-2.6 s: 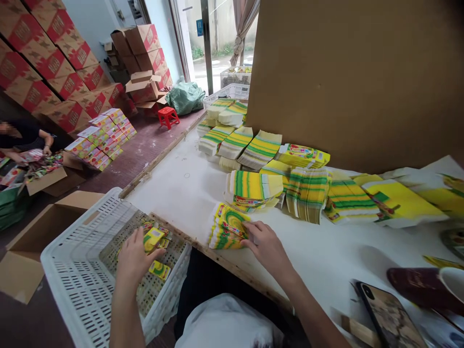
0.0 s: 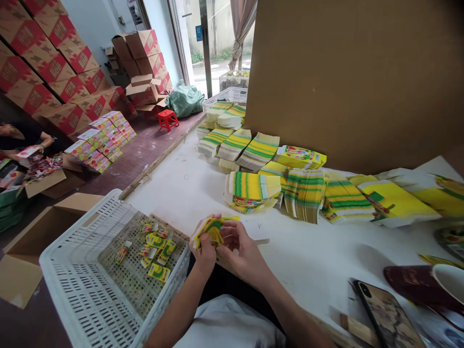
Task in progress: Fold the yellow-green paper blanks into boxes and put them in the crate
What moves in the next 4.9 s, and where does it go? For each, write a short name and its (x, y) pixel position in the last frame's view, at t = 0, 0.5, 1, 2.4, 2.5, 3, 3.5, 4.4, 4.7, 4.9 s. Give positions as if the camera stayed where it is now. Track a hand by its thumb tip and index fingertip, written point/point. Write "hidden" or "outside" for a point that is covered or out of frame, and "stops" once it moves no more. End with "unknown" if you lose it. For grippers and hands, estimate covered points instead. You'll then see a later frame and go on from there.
yellow-green paper box: (212, 231) (215, 230) (210, 232) (222, 228) (221, 230) (226, 237) (231, 245) (226, 236) stops
left hand: (206, 230)/(218, 221) (205, 223)/(212, 213) (192, 220)/(206, 214) (226, 242)/(215, 214) (228, 240)/(214, 218) (231, 242)/(221, 221) (232, 247)/(232, 222) (228, 245)/(222, 219) (227, 247)/(221, 217) (225, 247)/(224, 217)
right hand: (218, 245)/(221, 227) (219, 246)/(218, 227) (217, 248)/(219, 221) (231, 232)/(223, 222) (233, 231)/(248, 202) (227, 230)/(215, 214) (234, 223)/(218, 218) (227, 246)/(213, 232) (229, 242)/(218, 240) (225, 245)/(216, 239)

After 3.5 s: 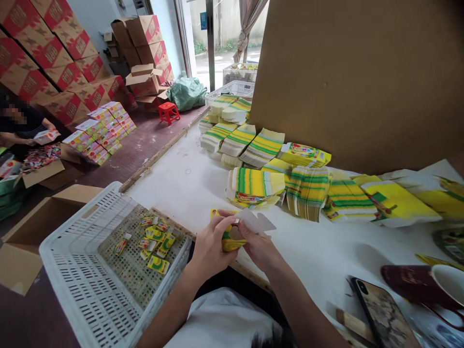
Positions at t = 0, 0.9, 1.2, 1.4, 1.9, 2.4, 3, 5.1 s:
yellow-green paper box: (231, 240) (225, 232) (224, 231) (225, 232) (135, 236) (154, 239) stops
left hand: (234, 242)/(235, 218) (230, 240)/(225, 214) (229, 242)/(224, 212) (226, 242)/(227, 212) (174, 225)/(160, 209) (229, 247)/(227, 214) (231, 246)/(232, 220) (237, 218)/(232, 230)
right hand: (238, 219)/(221, 214) (229, 242)/(215, 227) (232, 237)/(220, 235) (227, 240)/(218, 234) (241, 227)/(238, 217) (238, 230)/(232, 222) (238, 238)/(236, 229) unknown

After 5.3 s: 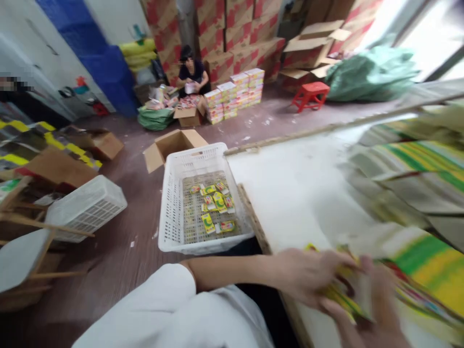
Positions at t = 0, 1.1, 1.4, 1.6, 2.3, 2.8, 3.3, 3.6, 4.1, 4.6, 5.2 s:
yellow-green paper box: (344, 293) (257, 196) hidden hidden hidden hidden hidden hidden hidden hidden hidden
yellow-green paper box: hidden (342, 275) (341, 272) (356, 278) (342, 263) (347, 275) (345, 292) (338, 280) (343, 274) (255, 192) hidden
left hand: (374, 331)/(360, 299) (258, 210)/(252, 184) (299, 243)/(301, 219) (351, 290)/(359, 239) (344, 258)/(337, 249) (344, 299)/(357, 260) (340, 306)/(367, 281) (334, 292)/(356, 270) (328, 284)/(337, 256) (261, 213)/(256, 184) (337, 250)/(355, 253)
right hand: (324, 286)/(336, 260) (372, 307)/(394, 290) (355, 304)/(353, 287) (359, 306)/(379, 300) (338, 285)/(350, 278) (370, 303)/(398, 290) (379, 299)/(361, 257) (335, 287)/(349, 257) (362, 299)/(345, 276) (350, 297)/(373, 284) (339, 300)/(380, 295)

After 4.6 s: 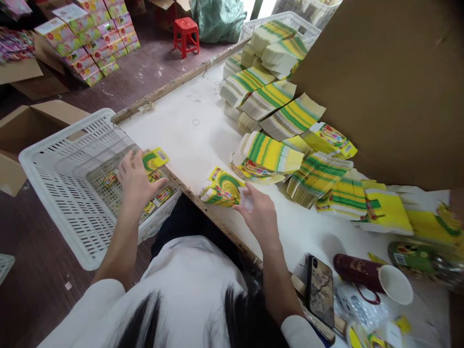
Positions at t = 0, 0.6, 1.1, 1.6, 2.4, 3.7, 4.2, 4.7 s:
yellow-green paper box: (227, 187) (223, 191) (219, 188) (216, 187) (230, 202) (222, 193) (177, 169) hidden
yellow-green paper box: hidden hidden hidden hidden hidden hidden (224, 189) (236, 181)
left hand: (169, 177)/(149, 152) (209, 178)/(223, 172) (219, 189)/(226, 178) (207, 179)/(215, 174) (230, 210)/(239, 181) (219, 201)/(218, 182) (180, 183)/(170, 162) (215, 194)/(201, 157)
right hand: (234, 199)/(241, 183) (227, 207)/(240, 190) (220, 203)/(239, 192) (212, 207)/(224, 182) (238, 195)/(241, 168) (227, 206)/(220, 193) (233, 201)/(248, 175) (237, 199)/(252, 188)

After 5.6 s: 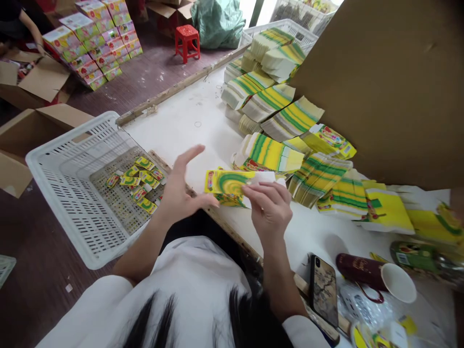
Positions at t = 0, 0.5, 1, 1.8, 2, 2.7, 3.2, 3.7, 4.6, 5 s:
yellow-green paper box: (231, 184) (231, 203) (227, 188) (221, 189) (200, 174) hidden hidden hidden hidden hidden
yellow-green paper box: hidden hidden hidden hidden (230, 184) (214, 186) (220, 184) (226, 196) (224, 190) (206, 180)
left hand: (226, 198)/(206, 148) (228, 210)/(240, 189) (225, 198)/(224, 179) (225, 200)/(222, 178) (200, 184)/(193, 164) (216, 180)/(226, 175) (217, 180)/(216, 178) (229, 211)/(233, 186) (225, 202)/(220, 181) (205, 191)/(196, 169)
right hand: (246, 192)/(237, 191) (234, 189)/(225, 172) (236, 195)/(231, 178) (226, 196)/(221, 185) (230, 194)/(243, 172) (216, 210)/(231, 189) (236, 195)/(233, 192) (241, 199)/(268, 172) (232, 199)/(225, 190) (229, 200)/(244, 175)

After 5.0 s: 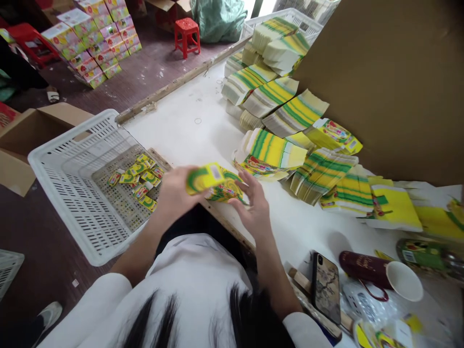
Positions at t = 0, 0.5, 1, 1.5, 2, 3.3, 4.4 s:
yellow-green paper box: (229, 187) (230, 180) (205, 182) (223, 190) (231, 202) (222, 188) hidden
yellow-green paper box: hidden hidden (217, 173) (217, 173) (217, 173) (217, 173) (199, 175)
left hand: (204, 189)/(195, 167) (222, 193)/(204, 157) (213, 176)/(211, 173) (229, 203)/(218, 160) (227, 207)/(238, 192) (222, 198)/(223, 181) (204, 169)/(213, 173)
right hand: (228, 198)/(243, 172) (231, 197)/(245, 183) (206, 211)/(216, 188) (237, 196)/(223, 192) (238, 194)/(221, 174) (225, 199)/(221, 188) (203, 214)/(214, 187)

